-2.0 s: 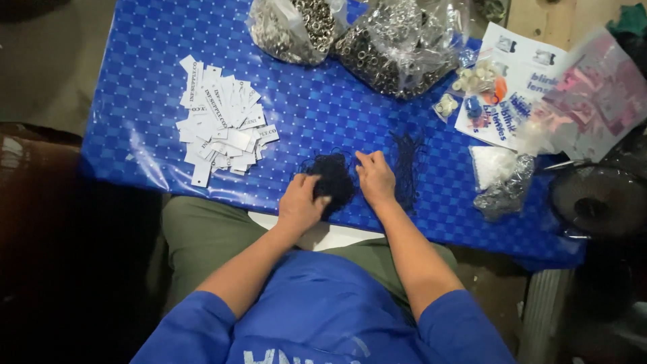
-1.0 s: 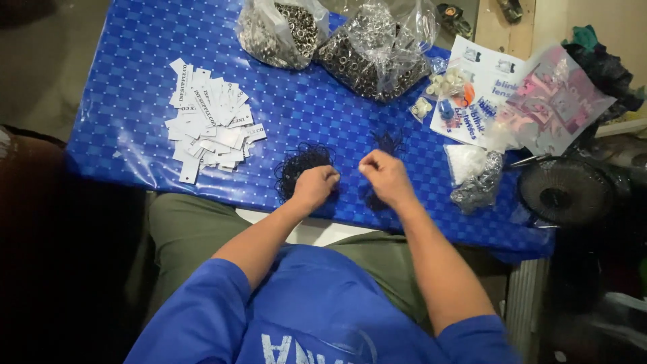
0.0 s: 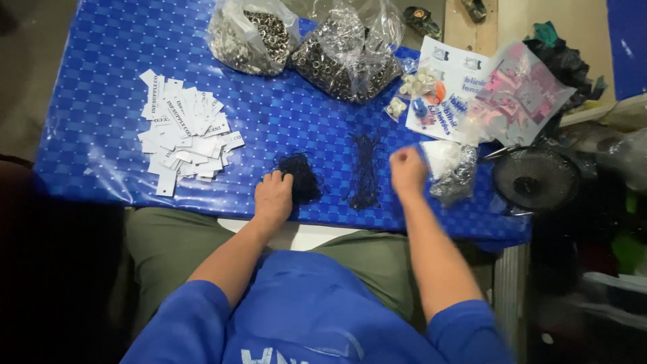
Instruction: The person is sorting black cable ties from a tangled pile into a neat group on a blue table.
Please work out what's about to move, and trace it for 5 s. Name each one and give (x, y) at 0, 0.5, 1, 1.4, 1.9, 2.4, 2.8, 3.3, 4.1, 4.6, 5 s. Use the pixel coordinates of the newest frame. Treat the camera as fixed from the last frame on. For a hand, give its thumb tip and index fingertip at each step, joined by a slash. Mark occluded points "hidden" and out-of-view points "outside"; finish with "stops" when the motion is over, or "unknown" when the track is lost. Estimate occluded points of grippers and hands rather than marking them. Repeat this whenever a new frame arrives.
tangled bundle of black ties: (298, 178) (293, 179) (278, 182) (279, 180) (280, 178) (285, 182) (285, 180) (285, 181) (293, 182) stops
thin black tie: hidden hidden (319, 190) (332, 174) (342, 170) (348, 162) (362, 154) (377, 145) (385, 178) stops
left hand: (288, 194)/(287, 181) (285, 189)/(283, 177) (312, 189)/(317, 163) (316, 182)/(313, 183) (311, 180)/(309, 180) (304, 170)/(306, 165) (314, 181)/(319, 173) (307, 183)/(310, 175) (298, 208)/(286, 180) (296, 212)/(288, 181) (298, 214)/(289, 183)
right hand: (396, 157)/(397, 159) (332, 186)/(331, 177) (322, 188)/(325, 187) (344, 174)/(343, 167) (368, 170)/(361, 166) (378, 160)/(371, 155) (394, 148)/(387, 145) (402, 142)/(396, 138) (387, 197)/(386, 194) (391, 209)/(391, 205) (386, 203)/(383, 191)

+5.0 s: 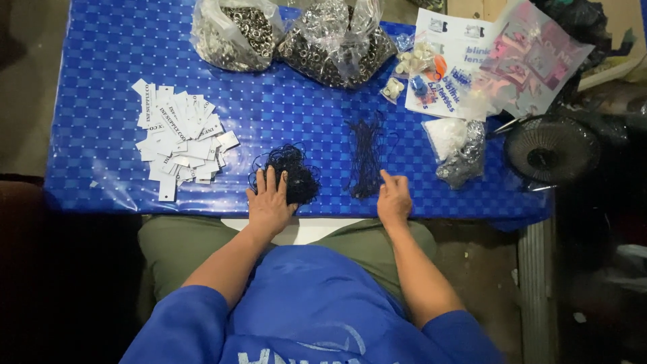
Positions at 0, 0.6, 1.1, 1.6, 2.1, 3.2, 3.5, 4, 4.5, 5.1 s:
tangled bundle of black ties: (289, 174) (289, 174) (289, 174) (289, 174) (289, 174) (290, 170) (292, 165) (289, 165) (300, 165) (285, 166)
left hand: (295, 205)/(283, 174) (296, 205)/(284, 174) (297, 203)/(285, 173) (298, 204)/(284, 173) (297, 205)/(285, 173) (278, 180)/(278, 167) (287, 172)/(275, 153) (286, 181)/(285, 159) (288, 166)/(291, 147) (280, 167)/(277, 160)
right hand: (386, 186)/(383, 175) (388, 191)/(383, 178) (397, 192)/(395, 184) (403, 193)/(403, 187) (391, 196)/(392, 200) (375, 181)/(375, 177) (348, 185)/(345, 179) (324, 167)/(322, 164) (316, 181)/(316, 173) (297, 190)/(300, 181)

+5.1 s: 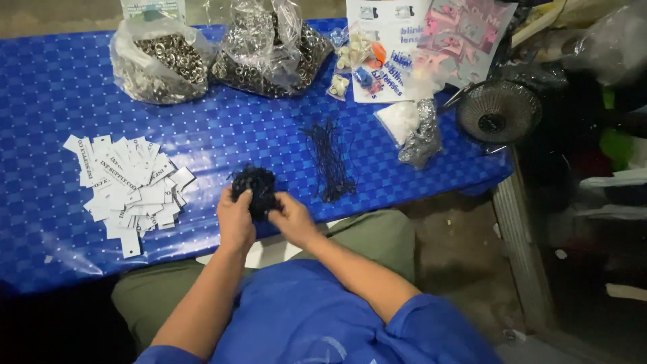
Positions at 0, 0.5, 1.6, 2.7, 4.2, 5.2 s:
thin black tie: hidden hidden (280, 198) (291, 185) (326, 170) hidden
left hand: (249, 194)/(245, 187) (249, 195)/(244, 191) (252, 199)/(231, 183) (272, 199)/(272, 197) (274, 195)/(269, 197) (269, 207)/(264, 200)
right hand: (273, 211)/(273, 201) (272, 209)/(275, 205) (283, 197)/(285, 198) (307, 162)/(305, 166) (332, 189)/(333, 187) (294, 181)/(294, 182)

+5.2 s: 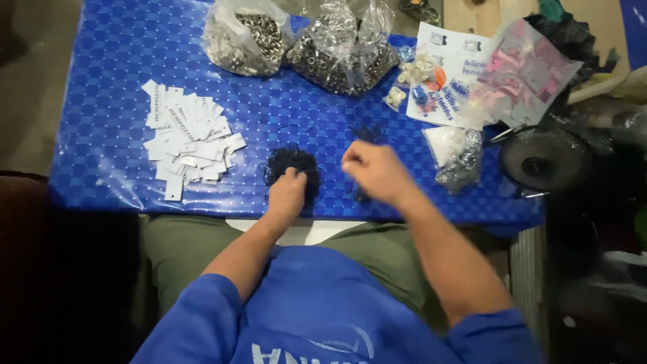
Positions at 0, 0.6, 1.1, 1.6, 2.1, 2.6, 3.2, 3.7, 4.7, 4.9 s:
tangled bundle of black ties: (293, 173) (305, 177) (311, 174) (315, 160) (310, 169) (294, 168) (296, 171) stops
thin black tie: hidden hidden hidden hidden hidden (326, 169) (350, 158) (392, 155) hidden hidden
left hand: (302, 191)/(300, 183) (312, 172)/(311, 169) (308, 162)/(308, 159) (312, 149)/(314, 146) (308, 156)/(308, 152) (331, 183)/(330, 169) (316, 185)/(316, 185) (312, 198)/(303, 172) (287, 196)/(289, 185) (292, 200)/(292, 187)
right hand: (346, 165)/(346, 166) (334, 180)/(329, 161) (322, 188)/(324, 181) (325, 188)/(326, 189) (314, 194)/(317, 190) (332, 173)/(330, 169) (381, 139)/(381, 140) (401, 143)/(405, 148) (326, 173)/(324, 165) (323, 177)/(327, 175)

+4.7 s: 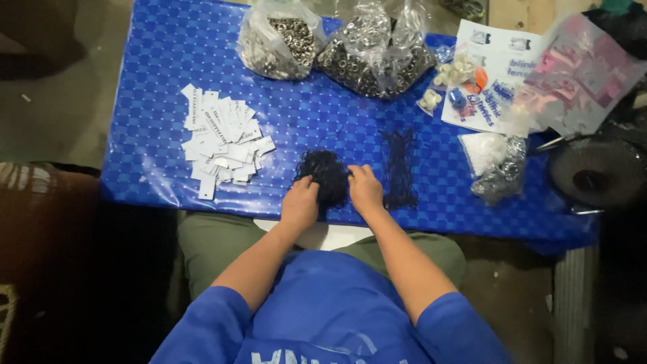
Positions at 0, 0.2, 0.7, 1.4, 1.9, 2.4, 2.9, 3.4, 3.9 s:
thin black tie: hidden hidden (354, 188) (345, 176) (407, 136) (407, 168) (407, 178) hidden hidden
left hand: (313, 199)/(315, 189) (317, 204)/(317, 191) (324, 204)/(321, 191) (333, 184)/(336, 181) (326, 203)/(324, 180) (317, 196)/(315, 191) (335, 203)/(328, 179) (319, 213)/(321, 183) (333, 204)/(317, 176)
right hand: (352, 178)/(350, 170) (349, 181)/(353, 180) (362, 191)/(362, 188) (354, 169)/(358, 174) (421, 122)/(420, 127) (415, 184)/(415, 185) (407, 201)/(410, 202) (361, 189)/(362, 179) (354, 199)/(359, 200)

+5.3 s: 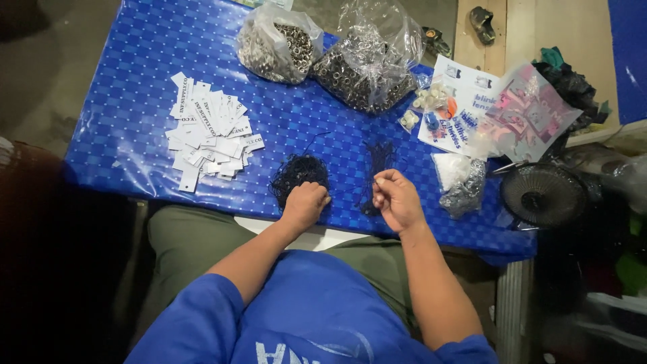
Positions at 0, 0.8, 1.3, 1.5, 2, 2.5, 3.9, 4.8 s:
thin black tie: (354, 191) (413, 145) (385, 185) (388, 181) hidden hidden hidden hidden
thin black tie: hidden hidden hidden hidden hidden (307, 174) (284, 208) (381, 166)
left hand: (327, 199)/(321, 198) (319, 201)/(314, 196) (294, 174)/(292, 167) (283, 161)/(284, 153) (290, 164)/(285, 162) (304, 172)/(299, 167) (254, 232)/(257, 226) (394, 129)/(391, 131)
right hand: (377, 181)/(377, 177) (420, 132)/(424, 129) (387, 200)/(389, 198) (388, 206)/(392, 202) (361, 219)/(361, 216) (328, 205)/(328, 195) (325, 182)/(318, 184) (367, 206)/(354, 207)

